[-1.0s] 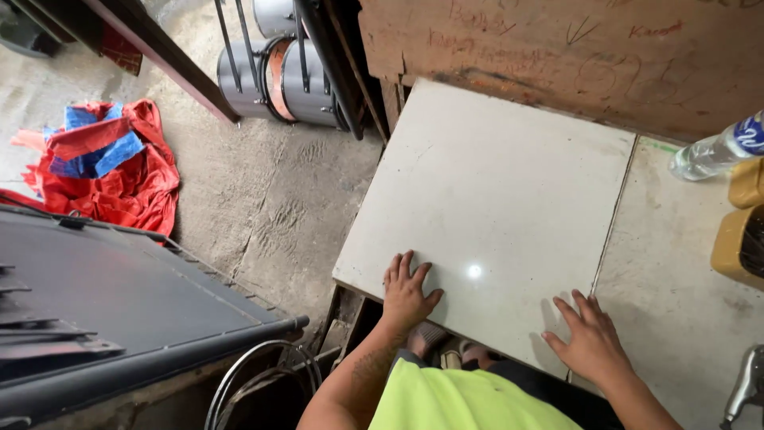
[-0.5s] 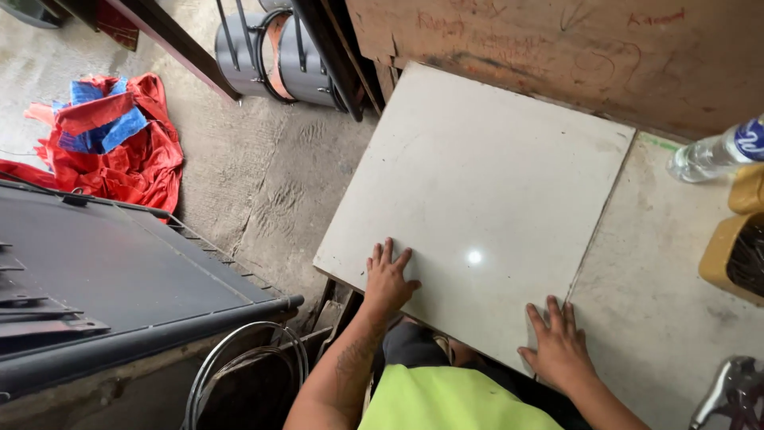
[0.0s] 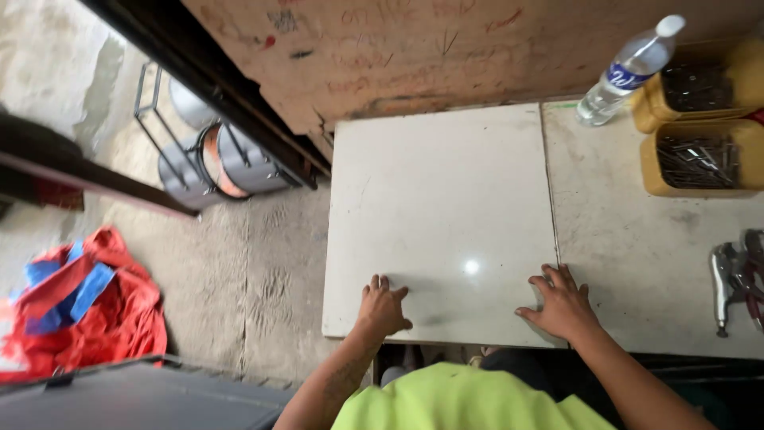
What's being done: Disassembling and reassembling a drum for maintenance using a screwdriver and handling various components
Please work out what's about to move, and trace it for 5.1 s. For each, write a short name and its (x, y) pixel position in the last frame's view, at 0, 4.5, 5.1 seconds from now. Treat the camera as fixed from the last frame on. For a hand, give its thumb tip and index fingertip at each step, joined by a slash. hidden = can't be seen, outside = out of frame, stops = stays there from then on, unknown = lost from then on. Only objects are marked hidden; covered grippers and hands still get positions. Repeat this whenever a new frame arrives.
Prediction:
gray twin drum set with black metal frame: (197, 155) (98, 181) (51, 237)
left hand: (411, 324)/(405, 289) (126, 166)/(133, 175) (85, 224)/(92, 231)

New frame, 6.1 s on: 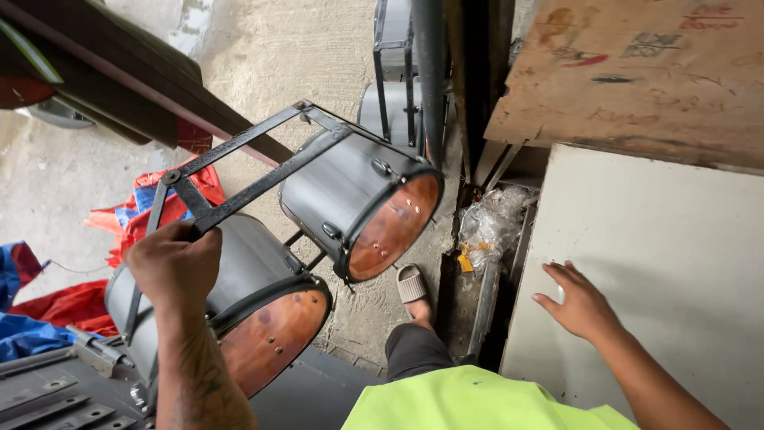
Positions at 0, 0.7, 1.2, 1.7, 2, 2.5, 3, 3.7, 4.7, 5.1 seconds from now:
gray twin drum set with black metal frame: (292, 251) (355, 226) (641, 324) outside outside (674, 310) (755, 365) (735, 340) outside outside
right hand: (537, 298)/(546, 264) (597, 308)/(636, 286) outside outside outside outside outside outside outside outside

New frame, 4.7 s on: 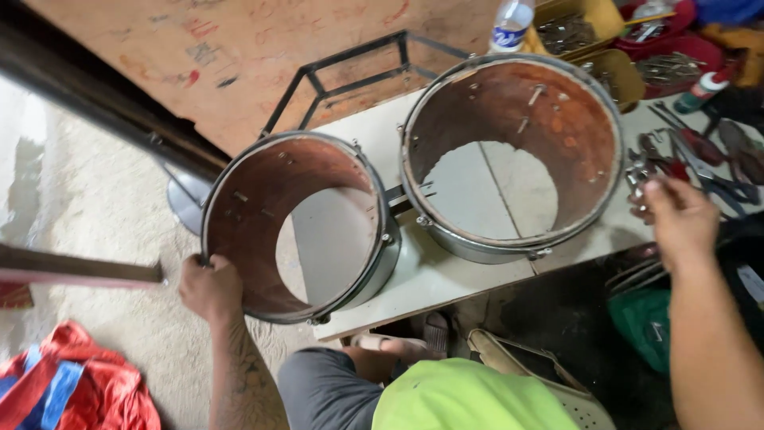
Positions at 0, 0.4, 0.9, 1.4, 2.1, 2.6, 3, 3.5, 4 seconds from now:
beige plastic chair: (543, 382) (543, 382) (554, 395) (550, 375) (546, 386) (578, 405) hidden hidden hidden
left hand: (213, 262)/(210, 258) (209, 262)/(205, 258) (210, 263)/(195, 251) (211, 264)/(195, 253) (226, 252)/(213, 242) (258, 248)/(249, 236) (430, 209)/(413, 196) (490, 198)/(477, 190) (501, 189)/(488, 187)
right hand: (653, 184)/(651, 179) (605, 269)/(607, 263) (582, 423)/(578, 424) (591, 376)/(589, 383) (577, 353)/(582, 360) (603, 315)/(601, 326) (644, 176)/(640, 180) (605, 85)/(597, 84) (598, 52)/(580, 61)

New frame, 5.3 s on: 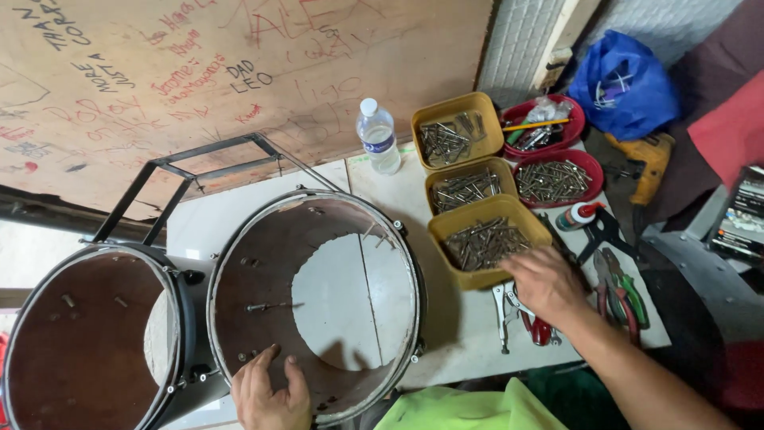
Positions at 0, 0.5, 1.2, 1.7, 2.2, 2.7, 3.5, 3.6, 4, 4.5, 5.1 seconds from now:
yellow tub full of bolts: (487, 239) (503, 260) (499, 267) (477, 288) (459, 288) (443, 279) stops
yellow tub with a few tension rods: (456, 131) (456, 131) (456, 131) (456, 131) (456, 131) (456, 131) (457, 133) (458, 131) (462, 124) (496, 177) (546, 297)
left hand: (283, 357)/(275, 351) (283, 356)/(273, 349) (402, 399)/(375, 369) (400, 387)/(385, 368) (358, 379)/(346, 366) (344, 385)/(339, 366) (346, 368)/(331, 351) (344, 369)/(328, 351) (343, 370)/(328, 352) (341, 366)/(329, 348) (442, 349)/(448, 321)
right hand: (515, 272)/(501, 261) (525, 292)/(513, 281) (520, 299)/(505, 291) (501, 313)/(482, 306) (485, 315)/(466, 306) (458, 317)/(445, 304) (476, 168)/(466, 163) (477, 166)/(471, 169) (482, 155)/(465, 148) (512, 222)/(503, 214) (563, 350)/(552, 340)

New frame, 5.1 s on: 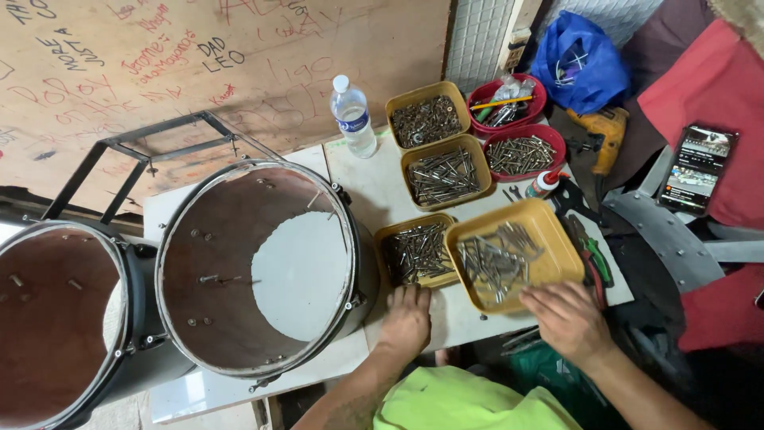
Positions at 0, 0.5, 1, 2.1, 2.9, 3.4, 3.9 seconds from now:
yellow tub full of bolts: (418, 252) (424, 248) (451, 213) (424, 108) stops
yellow tub with a few tension rods: (513, 254) (552, 300) (582, 275) (507, 281) (425, 259) stops
left hand: (422, 319)/(426, 292) (428, 293)/(435, 283) (447, 263)/(460, 252) (475, 196)/(474, 181) (283, 350)/(269, 338) (246, 333)/(220, 318) (248, 329)/(217, 318)
right hand: (533, 307)/(522, 296) (579, 351)/(558, 340) (608, 333)/(583, 320) (538, 331)/(517, 320) (437, 303)/(440, 279) (653, 182)/(745, 175) (659, 178)/(733, 172)

